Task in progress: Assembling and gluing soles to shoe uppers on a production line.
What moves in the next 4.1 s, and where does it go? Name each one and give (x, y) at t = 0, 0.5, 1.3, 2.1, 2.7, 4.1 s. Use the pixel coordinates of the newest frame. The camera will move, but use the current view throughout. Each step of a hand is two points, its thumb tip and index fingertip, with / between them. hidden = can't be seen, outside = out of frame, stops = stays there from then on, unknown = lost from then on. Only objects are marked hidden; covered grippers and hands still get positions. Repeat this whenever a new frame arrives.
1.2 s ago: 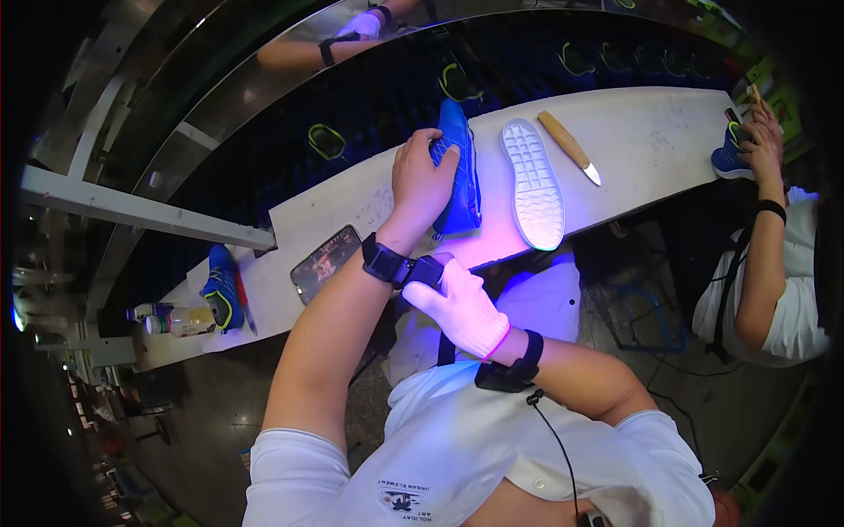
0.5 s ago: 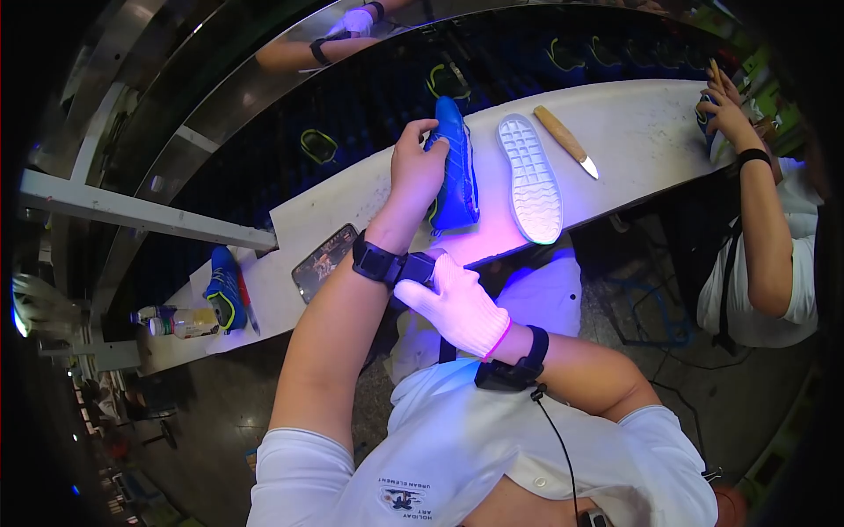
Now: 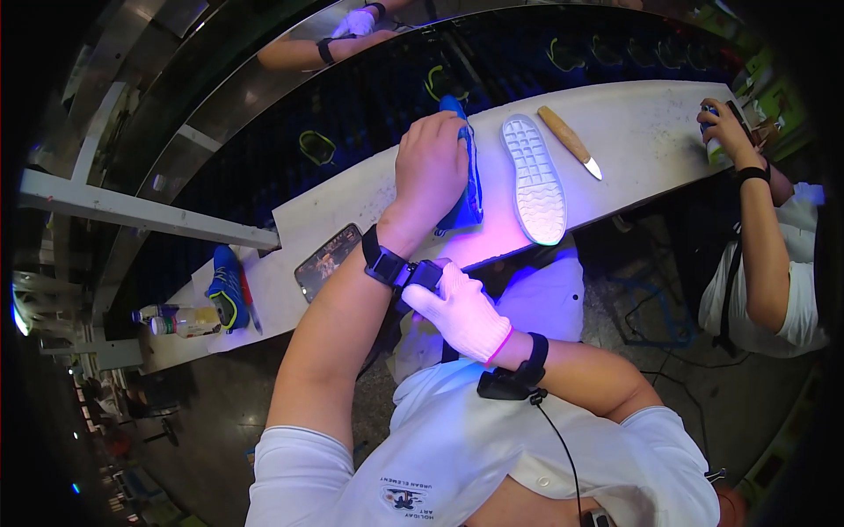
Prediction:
blue shoe upper: (463, 166) (459, 165) (475, 195) (479, 240) (474, 235) (471, 230)
white and green shoe sole: (534, 180) (534, 180) (593, 200) (498, 291) (481, 285) (469, 272)
left hand: (466, 148)/(465, 127) (462, 148)/(444, 121) (475, 204)/(463, 158) (489, 316)/(454, 284) (460, 295)/(444, 234) (438, 298)/(437, 228)
right hand: (407, 294)/(422, 285) (474, 265)/(477, 248) (614, 202)/(618, 187) (504, 299)/(523, 275) (473, 310)/(510, 280) (478, 295)/(509, 233)

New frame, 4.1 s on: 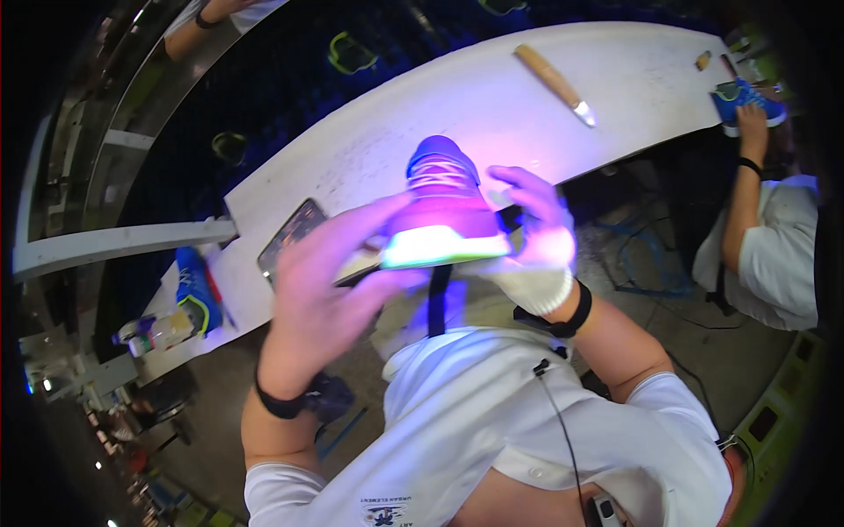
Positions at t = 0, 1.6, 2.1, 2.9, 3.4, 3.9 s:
blue shoe upper: (444, 198) (401, 167) (387, 154) (517, 183) (434, 249) (381, 238)
white and green shoe sole: (446, 249) (502, 167) (465, 138) (563, 144) (481, 293) (418, 268)
left hand: (412, 285)/(401, 201) (453, 216)/(443, 105) (403, 196)/(379, 128) (502, 237)/(473, 149) (429, 385)/(415, 236) (388, 286)/(349, 248)
right hand: (459, 271)/(491, 197) (573, 143)/(545, 146) (459, 59)/(444, 65) (548, 145)/(509, 123) (453, 292)/(468, 171) (410, 282)/(416, 196)

